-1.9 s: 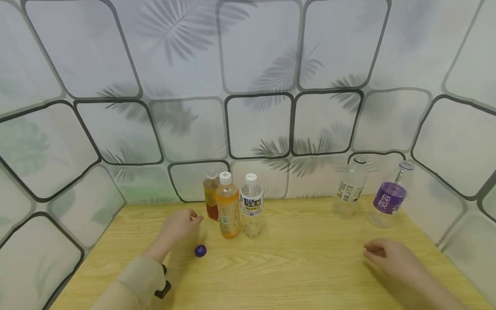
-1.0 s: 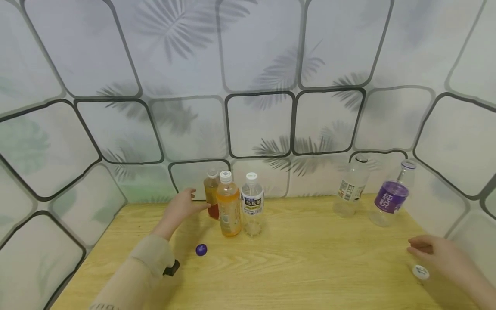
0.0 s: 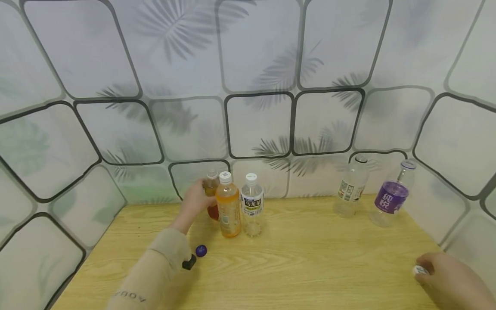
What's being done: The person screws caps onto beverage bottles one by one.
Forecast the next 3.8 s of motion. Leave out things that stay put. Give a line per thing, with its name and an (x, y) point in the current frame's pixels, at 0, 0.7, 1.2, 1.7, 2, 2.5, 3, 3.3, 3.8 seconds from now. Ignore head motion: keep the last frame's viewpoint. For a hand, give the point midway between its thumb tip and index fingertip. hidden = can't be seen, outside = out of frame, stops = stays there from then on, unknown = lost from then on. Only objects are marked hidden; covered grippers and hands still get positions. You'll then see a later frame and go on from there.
iced tea bottle with red and yellow label: (212, 195) (212, 196) (212, 196) (212, 196) (210, 199) (202, 200) (196, 207) (199, 212) (202, 222)
left hand: (210, 190) (212, 189) (212, 189) (212, 189) (211, 190) (201, 191) (197, 197) (201, 203) (205, 212)

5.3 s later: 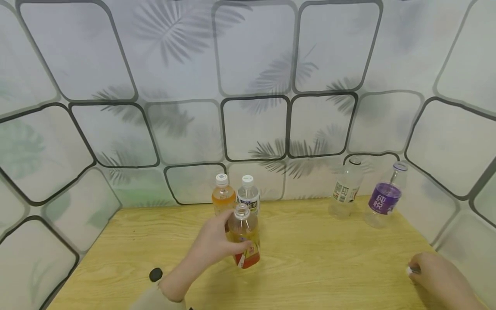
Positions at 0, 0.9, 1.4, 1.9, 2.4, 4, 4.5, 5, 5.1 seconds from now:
iced tea bottle with red and yellow label: (245, 239) (267, 257) (271, 263) stops
white bottle cap with green print: (411, 270) (411, 270) (411, 270) (411, 270) (411, 270) hidden hidden hidden (378, 262)
left hand: (248, 229) (273, 248) (277, 255) stops

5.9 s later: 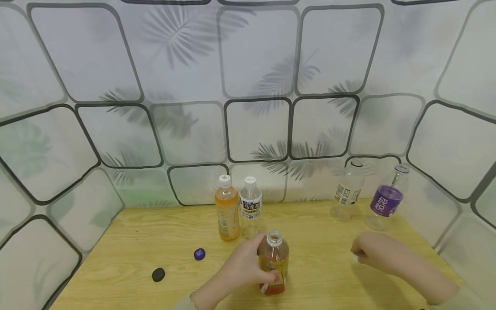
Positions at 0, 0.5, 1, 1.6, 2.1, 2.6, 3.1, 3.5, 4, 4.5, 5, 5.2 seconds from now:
white bottle cap with green print: (357, 257) (339, 250) (324, 244) (305, 239) (288, 234) (279, 230) (274, 235) stops
right hand: (361, 259) (341, 254) (327, 250) (304, 243) (286, 235) (278, 230) (273, 234) stops

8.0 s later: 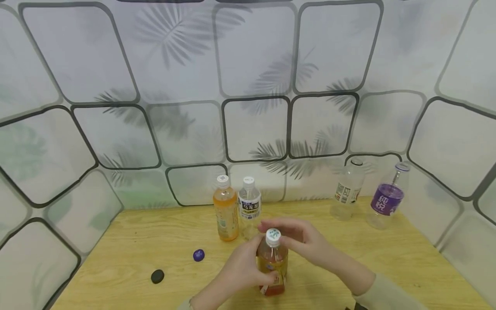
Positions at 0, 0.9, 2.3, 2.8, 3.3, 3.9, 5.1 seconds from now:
right hand: (269, 230) (270, 233) (267, 237) (267, 234) (267, 233) (274, 239) (275, 256)

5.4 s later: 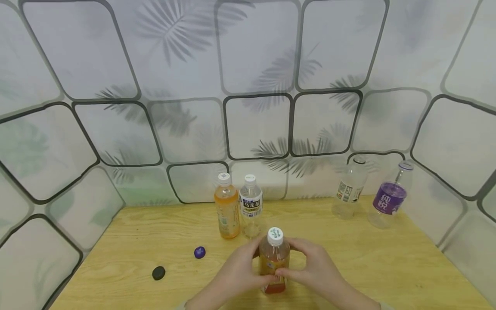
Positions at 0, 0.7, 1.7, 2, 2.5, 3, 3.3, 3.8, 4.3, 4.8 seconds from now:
iced tea bottle with red and yellow label: (274, 262) (275, 260) (281, 223) (282, 217) (280, 212) (277, 210) (276, 208) stops
white bottle cap with green print: (275, 235) (276, 233) (285, 199) (285, 194) (283, 189) (278, 188) (277, 185) stops
left hand: (278, 253) (271, 264) (273, 227) (275, 223) (277, 223) (275, 225) (276, 223) (274, 221) (274, 221) (272, 228)
right hand: (275, 255) (277, 254) (284, 218) (285, 212) (283, 207) (280, 205) (279, 203) (277, 202) (277, 203) (278, 207)

